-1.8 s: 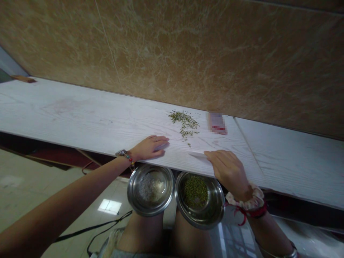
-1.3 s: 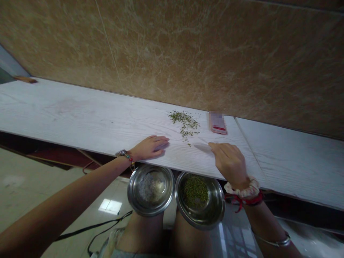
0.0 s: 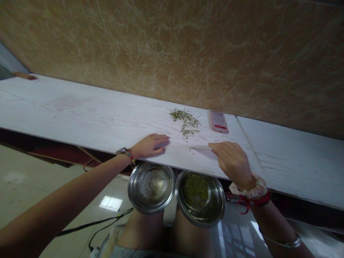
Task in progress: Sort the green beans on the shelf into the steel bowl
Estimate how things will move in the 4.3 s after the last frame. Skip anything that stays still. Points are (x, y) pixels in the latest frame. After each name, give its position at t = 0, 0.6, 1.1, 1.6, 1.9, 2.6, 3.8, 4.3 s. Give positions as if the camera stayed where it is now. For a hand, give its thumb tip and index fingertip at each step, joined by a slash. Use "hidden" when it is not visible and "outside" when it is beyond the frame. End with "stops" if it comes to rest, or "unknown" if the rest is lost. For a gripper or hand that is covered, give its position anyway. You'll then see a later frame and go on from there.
clear plastic scraper card: (203, 148) (203, 149) (203, 154) (203, 157) (202, 160) (212, 151) (198, 146) (198, 142)
right hand: (216, 150)/(206, 147) (217, 153)/(206, 149) (218, 158)/(205, 153) (216, 159)/(205, 155) (213, 160)/(204, 160) (223, 154)/(216, 151) (209, 147)/(201, 145) (208, 143)/(200, 140)

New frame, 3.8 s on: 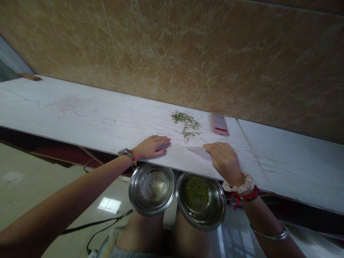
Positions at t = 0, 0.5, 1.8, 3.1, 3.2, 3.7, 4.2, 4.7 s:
clear plastic scraper card: (199, 148) (199, 144) (198, 147) (201, 169) (201, 169) (215, 145) (196, 152) (194, 153)
right hand: (210, 149)/(202, 147) (209, 146)/(201, 143) (208, 148)/(201, 146) (215, 167)/(207, 170) (216, 168)/(208, 170) (224, 147)/(218, 143) (206, 156)/(197, 151) (205, 154)/(196, 154)

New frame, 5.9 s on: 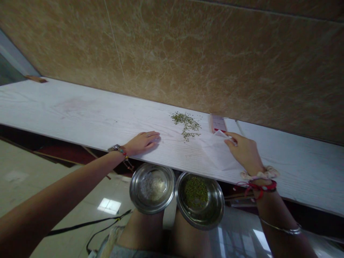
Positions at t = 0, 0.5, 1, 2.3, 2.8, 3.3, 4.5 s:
clear plastic scraper card: (216, 149) (210, 157) (193, 156) (193, 136) (204, 133) (195, 126) (195, 124)
left hand: (155, 144)/(159, 140) (144, 143)/(147, 136) (143, 142)/(147, 136) (142, 141)/(146, 135) (142, 141)/(150, 137) (150, 137)/(155, 134) (155, 131)/(158, 125)
right hand: (225, 139)/(223, 133) (217, 144)/(216, 140) (200, 145)/(199, 144) (198, 124)/(193, 119) (209, 129)/(204, 130) (203, 129)/(196, 129) (204, 126)/(197, 125)

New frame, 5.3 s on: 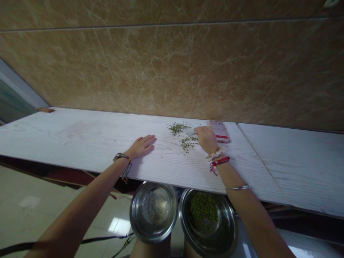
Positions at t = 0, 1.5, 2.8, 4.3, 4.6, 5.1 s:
clear plastic scraper card: (191, 133) (188, 136) (200, 133) (199, 135) (204, 140) (221, 139)
right hand: (198, 133)/(191, 133) (194, 137)/(188, 136) (208, 133)/(201, 133) (205, 132)/(201, 131) (210, 137)/(206, 136) (229, 141)/(226, 139)

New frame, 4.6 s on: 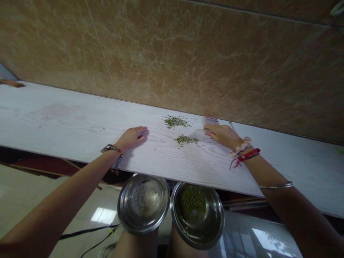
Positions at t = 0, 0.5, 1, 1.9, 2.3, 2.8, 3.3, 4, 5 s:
clear plastic scraper card: (200, 135) (217, 136) (220, 145) (224, 152) (220, 154) (225, 152) (227, 149) (212, 144) (209, 148)
left hand: (145, 136)/(147, 131) (144, 136)/(147, 131) (144, 136)/(148, 131) (167, 150)/(164, 140) stops
right hand: (207, 133)/(202, 131) (225, 138)/(221, 136) (227, 146)/(221, 143) (233, 154)/(230, 151) (226, 157)/(222, 153) (231, 152)/(228, 148) (232, 145)/(230, 140) (217, 142)/(213, 139) (217, 149)/(213, 147)

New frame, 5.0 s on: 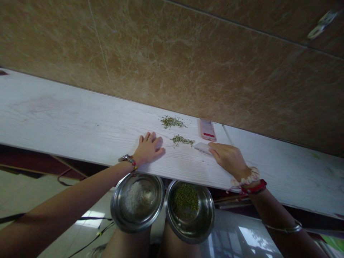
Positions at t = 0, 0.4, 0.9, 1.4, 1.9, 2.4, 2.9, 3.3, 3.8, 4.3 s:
clear plastic scraper card: (203, 148) (201, 147) (201, 154) (214, 155) (204, 157) (192, 156) (195, 172) (202, 183) (216, 150) (203, 144)
right hand: (211, 149)/(206, 147) (207, 147)/(203, 146) (210, 151)/(205, 150) (225, 152)/(221, 150) (210, 159)/(205, 156) (199, 156)/(195, 152) (205, 172)/(199, 170) (213, 189)/(208, 192) (222, 147)/(219, 145) (205, 139)/(203, 135)

